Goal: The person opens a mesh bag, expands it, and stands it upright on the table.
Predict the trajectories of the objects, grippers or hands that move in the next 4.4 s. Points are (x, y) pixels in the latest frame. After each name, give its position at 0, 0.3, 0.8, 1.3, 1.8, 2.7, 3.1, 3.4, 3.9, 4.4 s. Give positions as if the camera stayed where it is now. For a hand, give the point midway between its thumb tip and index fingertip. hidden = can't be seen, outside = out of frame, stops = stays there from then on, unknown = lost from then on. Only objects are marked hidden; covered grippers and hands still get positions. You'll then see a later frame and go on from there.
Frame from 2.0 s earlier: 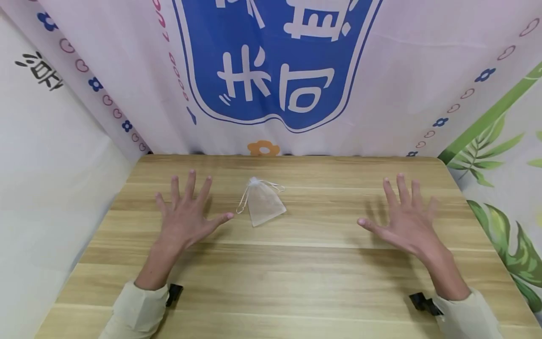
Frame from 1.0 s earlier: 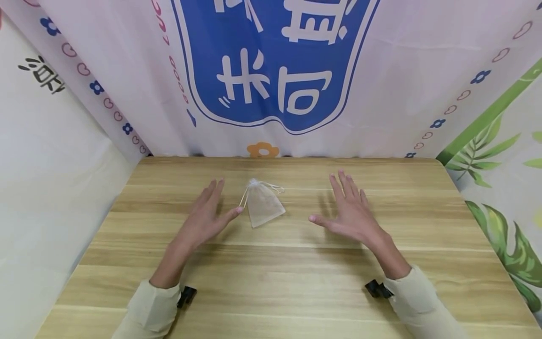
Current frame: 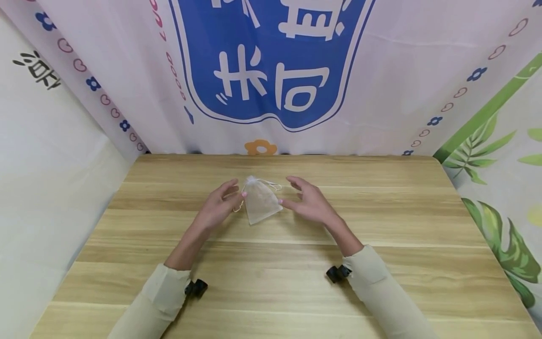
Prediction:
white mesh drawstring bag: (261, 201) (261, 201) (263, 203) (267, 208) (278, 214) (291, 215) (294, 214) (294, 212) stops
left hand: (234, 186) (236, 187) (243, 192) (249, 195) (262, 197) (278, 196) (280, 196) (278, 196) (275, 193) (274, 192)
right hand: (276, 188) (267, 188) (263, 193) (267, 195) (276, 200) (289, 197) (293, 196) (295, 195) (300, 192) (301, 190)

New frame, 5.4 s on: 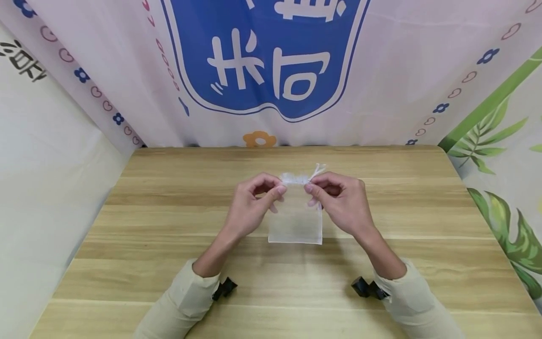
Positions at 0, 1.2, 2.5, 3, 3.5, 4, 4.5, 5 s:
white mesh drawstring bag: (296, 210) (296, 202) (284, 207) (291, 215) (287, 218) (285, 227) (292, 224) (290, 219)
left hand: (278, 190) (271, 182) (271, 185) (279, 192) (280, 194) (282, 199) (278, 205) (273, 203)
right hand: (299, 188) (304, 182) (308, 176) (295, 192) (293, 198) (291, 205) (295, 204) (297, 203)

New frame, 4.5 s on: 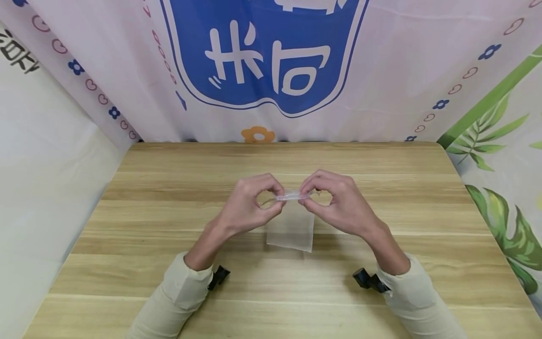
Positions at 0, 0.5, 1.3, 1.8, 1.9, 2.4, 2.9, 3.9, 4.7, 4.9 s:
left hand: (276, 201) (271, 199) (274, 203) (271, 203) (274, 201) (273, 201) (271, 204) (271, 201) (273, 191) (273, 190)
right hand: (294, 200) (295, 199) (295, 200) (299, 201) (298, 199) (299, 200) (300, 202) (301, 197) (302, 191) (303, 190)

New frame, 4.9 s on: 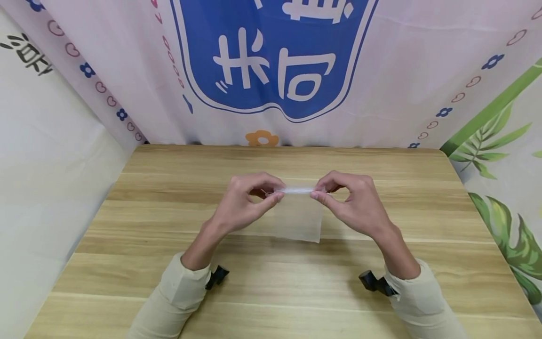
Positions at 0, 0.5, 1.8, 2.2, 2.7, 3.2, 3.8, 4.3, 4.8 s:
white mesh drawstring bag: (297, 214) (295, 210) (288, 190) (297, 201) (298, 205) (298, 194) (299, 202) (302, 211) (304, 198)
left hand: (277, 193) (274, 186) (273, 184) (281, 195) (283, 195) (269, 179) (276, 186) (282, 191) (274, 184)
right hand: (307, 194) (308, 191) (313, 177) (300, 189) (296, 199) (307, 186) (297, 195) (296, 195) (307, 183)

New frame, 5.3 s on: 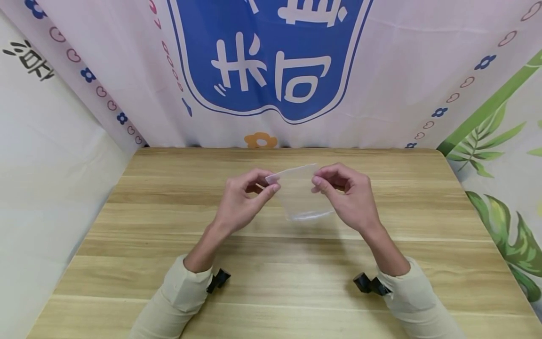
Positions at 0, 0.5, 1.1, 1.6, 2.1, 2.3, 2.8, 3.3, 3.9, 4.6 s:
white mesh drawstring bag: (302, 193) (292, 196) (294, 201) (294, 204) (296, 202) (296, 205) (292, 208) (292, 202) (291, 203) (292, 207)
left hand: (270, 184) (268, 183) (273, 190) (275, 192) (276, 189) (275, 193) stops
right hand: (307, 179) (306, 180) (303, 186) (300, 184) (301, 184) (300, 187) (299, 187) (295, 187) stops

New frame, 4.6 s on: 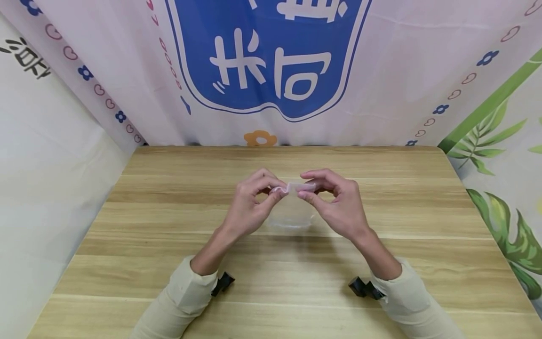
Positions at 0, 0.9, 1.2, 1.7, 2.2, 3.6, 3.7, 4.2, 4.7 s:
right hand: (293, 188) (292, 187) (292, 189) (294, 189) (296, 186) (294, 187) (294, 186) (304, 179) (291, 188)

